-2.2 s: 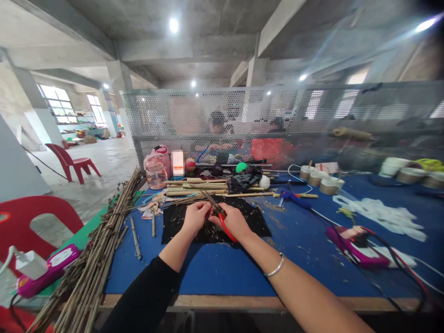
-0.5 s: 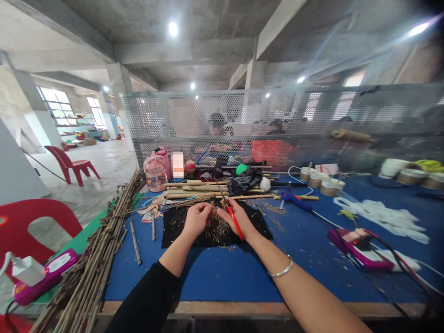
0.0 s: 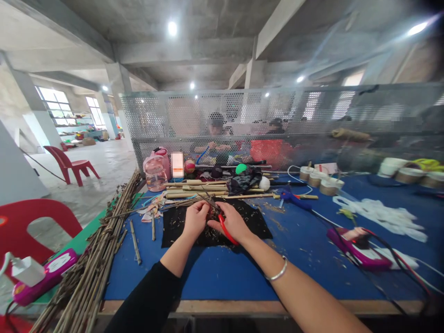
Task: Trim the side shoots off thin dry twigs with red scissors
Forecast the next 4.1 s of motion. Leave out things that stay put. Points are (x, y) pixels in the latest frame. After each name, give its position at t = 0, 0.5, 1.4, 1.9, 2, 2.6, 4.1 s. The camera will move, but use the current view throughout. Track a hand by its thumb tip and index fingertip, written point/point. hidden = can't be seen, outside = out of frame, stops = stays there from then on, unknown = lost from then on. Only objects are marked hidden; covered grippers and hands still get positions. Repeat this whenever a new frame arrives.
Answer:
red-handled scissors: (220, 216) (220, 218) (219, 218) (219, 219) (219, 219) (225, 217) (232, 210)
left hand: (186, 203)/(189, 206) (186, 203)/(190, 208) (184, 204)/(186, 208) (182, 204)/(184, 211) (181, 204)/(184, 211) (177, 207)/(176, 209) (164, 195)/(167, 193)
right hand: (186, 222)/(189, 203) (186, 221)/(189, 208) (186, 223)/(189, 208) (186, 221)/(189, 212) (186, 221)/(189, 213) (192, 219)/(197, 216) (201, 207)/(203, 206)

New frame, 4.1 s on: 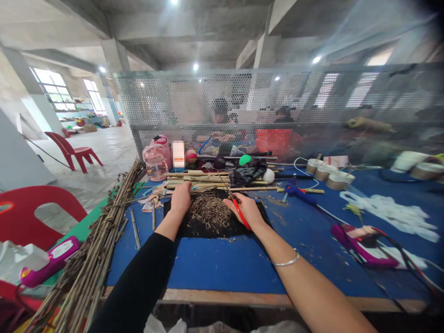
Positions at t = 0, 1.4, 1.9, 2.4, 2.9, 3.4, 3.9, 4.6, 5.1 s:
red-handled scissors: (234, 203) (236, 197) (237, 197) (245, 196) (248, 193) (241, 196) (244, 192) (233, 197) (224, 204)
thin dry twigs with side shoots: (190, 191) (190, 194) (192, 199) (193, 200) (195, 199) (193, 200) (193, 194) stops
left hand: (165, 186)/(167, 183) (186, 194)/(190, 196) (201, 211)/(194, 226) (202, 206)/(196, 224) (202, 205)/(198, 217) (208, 215)/(202, 232) (180, 210)/(169, 219) (202, 212)/(199, 218) (194, 199)/(194, 192)
right hand: (203, 199)/(205, 197) (202, 199)/(202, 191) (202, 201)/(203, 192) (208, 191)/(212, 188) (211, 191)/(213, 184) (206, 197)/(205, 187) (208, 194)/(210, 186) (196, 196)/(201, 189) (189, 209)/(193, 192)

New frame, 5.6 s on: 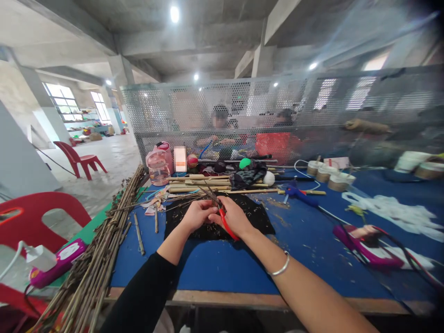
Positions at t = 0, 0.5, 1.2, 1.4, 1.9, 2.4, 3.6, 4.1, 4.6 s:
left hand: (195, 208)/(197, 205) (192, 206)/(193, 204) (192, 207)/(195, 203) (192, 207)/(196, 204) (192, 206)/(194, 205) (191, 205)/(193, 207) (191, 205)/(192, 210) (190, 205)/(193, 208) (188, 200)/(188, 200)

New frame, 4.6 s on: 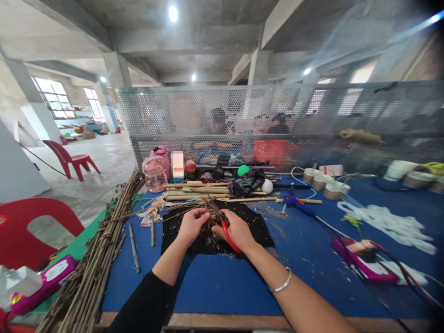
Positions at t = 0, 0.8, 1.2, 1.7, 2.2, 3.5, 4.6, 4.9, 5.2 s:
right hand: (191, 226)/(194, 211) (186, 228)/(188, 214) (188, 227)/(189, 218) (186, 231)/(190, 217) (186, 231)/(191, 213) (188, 229)/(193, 216) (181, 228)/(187, 218) stops

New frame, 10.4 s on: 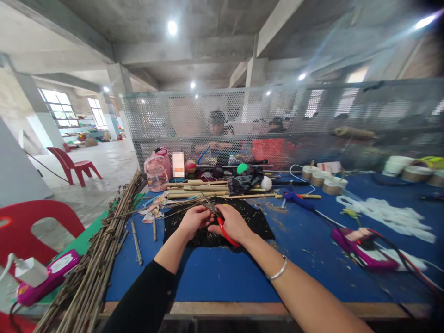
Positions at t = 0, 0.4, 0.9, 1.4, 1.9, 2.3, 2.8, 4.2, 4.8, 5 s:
right hand: (185, 227)/(190, 209) (187, 224)/(191, 215) (185, 228)/(190, 209) (185, 227)/(189, 209) (186, 229)/(191, 213) (187, 225)/(195, 220) (189, 220)/(195, 211) (188, 221)/(194, 215) (187, 222)/(194, 212) (188, 222)/(195, 217)

